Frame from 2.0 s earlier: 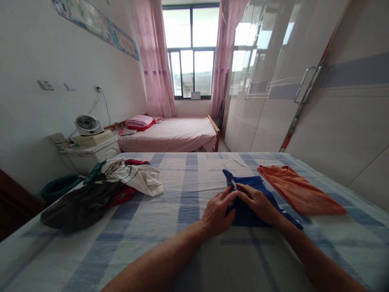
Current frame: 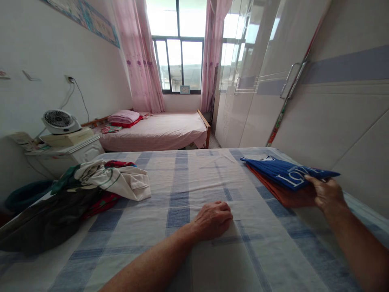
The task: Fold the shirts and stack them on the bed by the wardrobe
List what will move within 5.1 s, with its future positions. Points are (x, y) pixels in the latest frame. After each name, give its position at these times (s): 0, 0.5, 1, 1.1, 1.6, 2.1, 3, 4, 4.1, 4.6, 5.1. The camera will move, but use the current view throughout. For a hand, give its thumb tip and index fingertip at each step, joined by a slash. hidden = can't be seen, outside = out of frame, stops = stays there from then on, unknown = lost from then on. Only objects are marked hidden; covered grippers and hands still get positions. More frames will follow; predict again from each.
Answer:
blue shirt with white lettering: (288, 172) (278, 184) stops
white smiley shirt with green and yellow sleeves: (115, 178) (115, 178) (115, 178) (115, 178) (115, 178) (115, 178) (106, 177) (107, 177) (107, 177) (104, 180) (139, 208)
left hand: (229, 220)/(230, 224) (229, 219)/(230, 223) (213, 195)/(217, 193) (214, 197)/(217, 195) (180, 183)/(180, 174) (166, 182)/(165, 177) (140, 182)/(141, 181) (137, 182)/(135, 178) (138, 183)/(137, 181) (143, 174)/(145, 172) (197, 219)/(205, 215)

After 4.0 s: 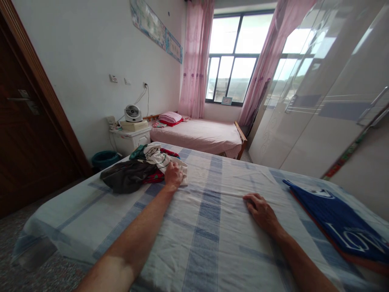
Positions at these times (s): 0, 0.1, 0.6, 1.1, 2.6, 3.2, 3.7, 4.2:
white smiley shirt with green and yellow sleeves: (162, 159) (162, 159) (163, 160) (184, 189) (227, 197) (225, 197) (236, 181) (240, 190)
left hand: (180, 170)/(179, 166) (180, 171)/(180, 170) (188, 164)/(190, 164) (228, 220)/(236, 220) (203, 177)/(201, 177) (199, 173)/(200, 177) (192, 162)/(191, 164) (194, 156)/(193, 150)
right hand: (249, 203)/(243, 200) (249, 203)/(243, 200) (248, 203)/(243, 200) (246, 204)/(241, 201) (282, 198)/(286, 193) (267, 203)/(262, 201) (324, 191)/(320, 185) (290, 172)/(289, 169)

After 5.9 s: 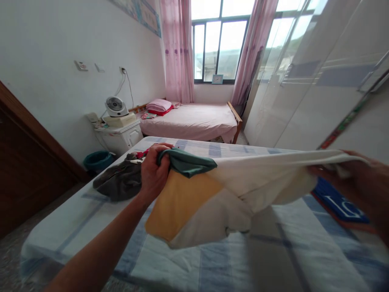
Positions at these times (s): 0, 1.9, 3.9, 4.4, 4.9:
white smiley shirt with green and yellow sleeves: (231, 188) (242, 193) (231, 183) (229, 136) (231, 157)
left hand: (168, 153)/(170, 149) (190, 152)/(189, 156) (173, 211)/(177, 193) (189, 114)/(187, 111) (183, 160)/(185, 154)

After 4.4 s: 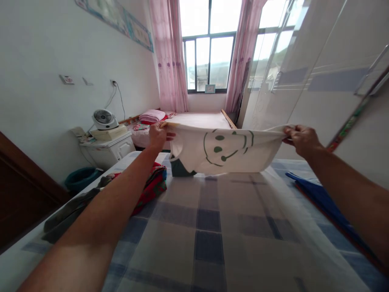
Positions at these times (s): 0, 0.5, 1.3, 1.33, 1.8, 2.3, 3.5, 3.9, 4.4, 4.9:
white smiley shirt with green and yellow sleeves: (222, 151) (227, 178) (230, 202) (230, 202) (229, 202) (229, 204) (236, 208) (235, 214) (233, 210) (235, 218)
left hand: (174, 127)/(172, 124) (166, 185)/(170, 176) (171, 212)/(172, 207) (171, 209)/(171, 204) (168, 216)/(170, 216) unknown

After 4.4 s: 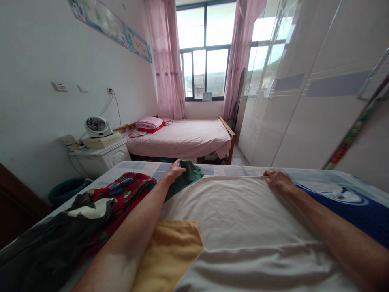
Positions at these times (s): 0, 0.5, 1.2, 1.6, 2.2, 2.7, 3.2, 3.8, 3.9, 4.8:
white smiley shirt with green and yellow sleeves: (237, 231) (240, 246) (240, 241) (240, 238) (236, 240) (235, 242) (233, 244) (237, 243) (237, 243) (233, 243)
left hand: (187, 169)/(184, 161) (168, 201)/(171, 205) (163, 188)/(168, 186) (162, 188)/(165, 190) (153, 234)/(168, 222) (160, 204)/(166, 203) (148, 233)/(159, 227) (174, 218)/(175, 203) (174, 217)/(175, 203) (184, 206)/(187, 198)
right hand: (267, 177)/(265, 177) (294, 198)/(291, 198) (297, 194)/(292, 191) (287, 191)/(288, 194) (217, 235)/(206, 226) (206, 207)/(205, 209) (261, 229)/(254, 224) (303, 212)/(295, 210) (308, 211)/(300, 208) (303, 201)/(297, 199)

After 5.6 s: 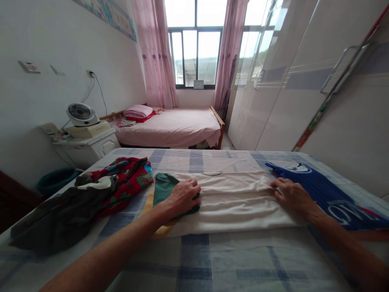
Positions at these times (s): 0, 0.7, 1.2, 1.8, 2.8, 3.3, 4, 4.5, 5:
white smiley shirt with green and yellow sleeves: (225, 203) (217, 200) (215, 201) (212, 202) (215, 202) (216, 202) (215, 199) (216, 199) (224, 199)
left hand: (199, 197)/(199, 194) (148, 210)/(151, 212) (151, 201)/(157, 194) (155, 208)/(169, 195) (160, 203)/(161, 201) (158, 202)/(159, 203) (160, 193)/(159, 181) (165, 174)/(165, 170) (168, 180)/(178, 176)
right hand: (276, 191)/(271, 189) (271, 199)/(265, 196) (265, 200)/(260, 199) (253, 203)/(253, 201) (270, 204)/(267, 204) (286, 204)/(283, 204) (284, 200)/(280, 197) (275, 195)/(270, 189) (191, 209)/(181, 200)

